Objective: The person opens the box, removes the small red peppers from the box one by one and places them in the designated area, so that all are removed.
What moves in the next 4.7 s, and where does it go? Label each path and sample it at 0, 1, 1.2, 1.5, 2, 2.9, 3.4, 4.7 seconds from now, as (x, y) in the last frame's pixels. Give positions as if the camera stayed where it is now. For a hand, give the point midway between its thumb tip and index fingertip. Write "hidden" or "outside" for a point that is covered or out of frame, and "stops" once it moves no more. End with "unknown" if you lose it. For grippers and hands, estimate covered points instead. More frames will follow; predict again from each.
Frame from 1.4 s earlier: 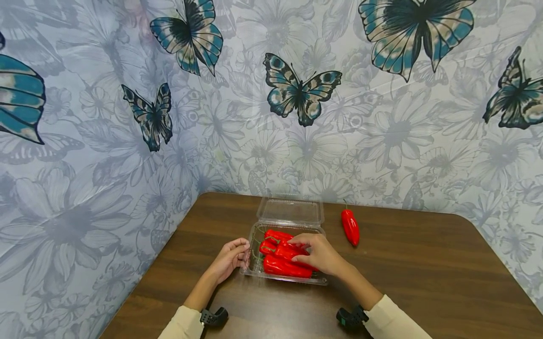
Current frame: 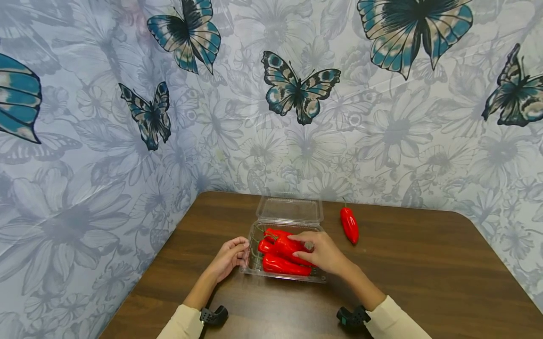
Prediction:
small red pepper: (293, 250) (308, 238) (313, 234) (319, 230) (333, 223) (345, 218) (352, 215) (361, 216)
right hand: (291, 249) (306, 234) (310, 231) (317, 225) (330, 216) (344, 211) (352, 208) (363, 209)

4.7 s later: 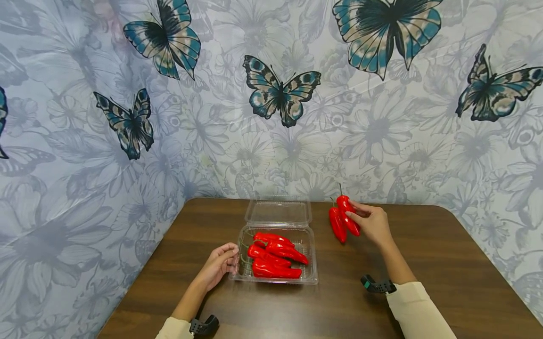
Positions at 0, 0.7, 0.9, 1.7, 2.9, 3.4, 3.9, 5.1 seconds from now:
right hand: (349, 208) (353, 211) (355, 213) (354, 216) (354, 217) (358, 211) (353, 204) (311, 226)

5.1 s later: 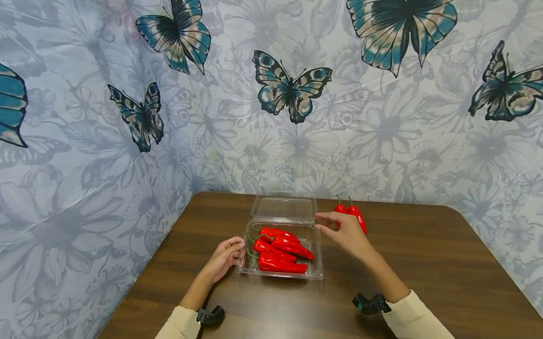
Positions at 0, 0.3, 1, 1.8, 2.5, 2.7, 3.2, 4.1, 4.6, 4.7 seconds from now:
right hand: (316, 224) (303, 235) (280, 256) (275, 263) (275, 264) (276, 263) (278, 263) (279, 257) (282, 253) (282, 252)

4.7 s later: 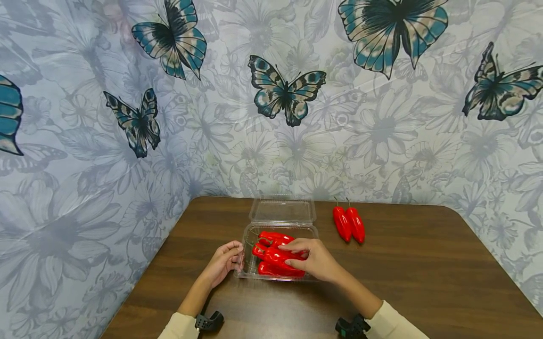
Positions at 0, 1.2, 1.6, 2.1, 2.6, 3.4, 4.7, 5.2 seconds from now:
small red pepper: (284, 261) (304, 234) (309, 229) (317, 223) (327, 220) (340, 212) (361, 211) (369, 215)
right hand: (282, 257) (303, 233) (311, 227) (318, 221) (327, 215) (342, 208) (364, 207) (372, 210)

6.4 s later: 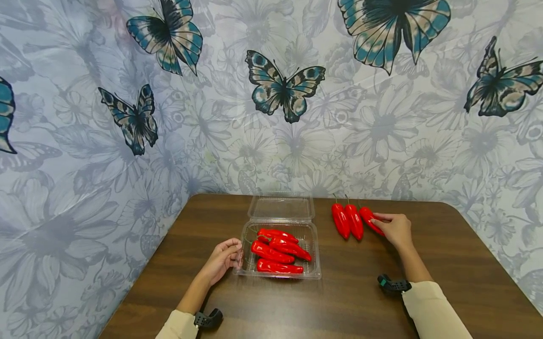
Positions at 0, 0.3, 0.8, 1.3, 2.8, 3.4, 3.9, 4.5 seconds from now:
right hand: (375, 218) (376, 219) (376, 218) (374, 204) (318, 222) (303, 231) (292, 237) (285, 240)

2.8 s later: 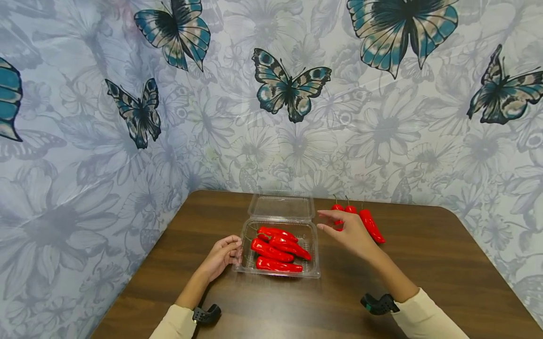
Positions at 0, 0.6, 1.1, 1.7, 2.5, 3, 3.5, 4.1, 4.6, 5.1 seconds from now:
small red pepper: (290, 247) (290, 247) (290, 247) (290, 247) (288, 246) (288, 245) (290, 242) (303, 234) (311, 230) (322, 224)
right hand: (319, 222) (304, 230) (293, 235) (285, 239) (282, 245) (282, 245) (281, 238) (298, 227) (307, 222) (318, 214)

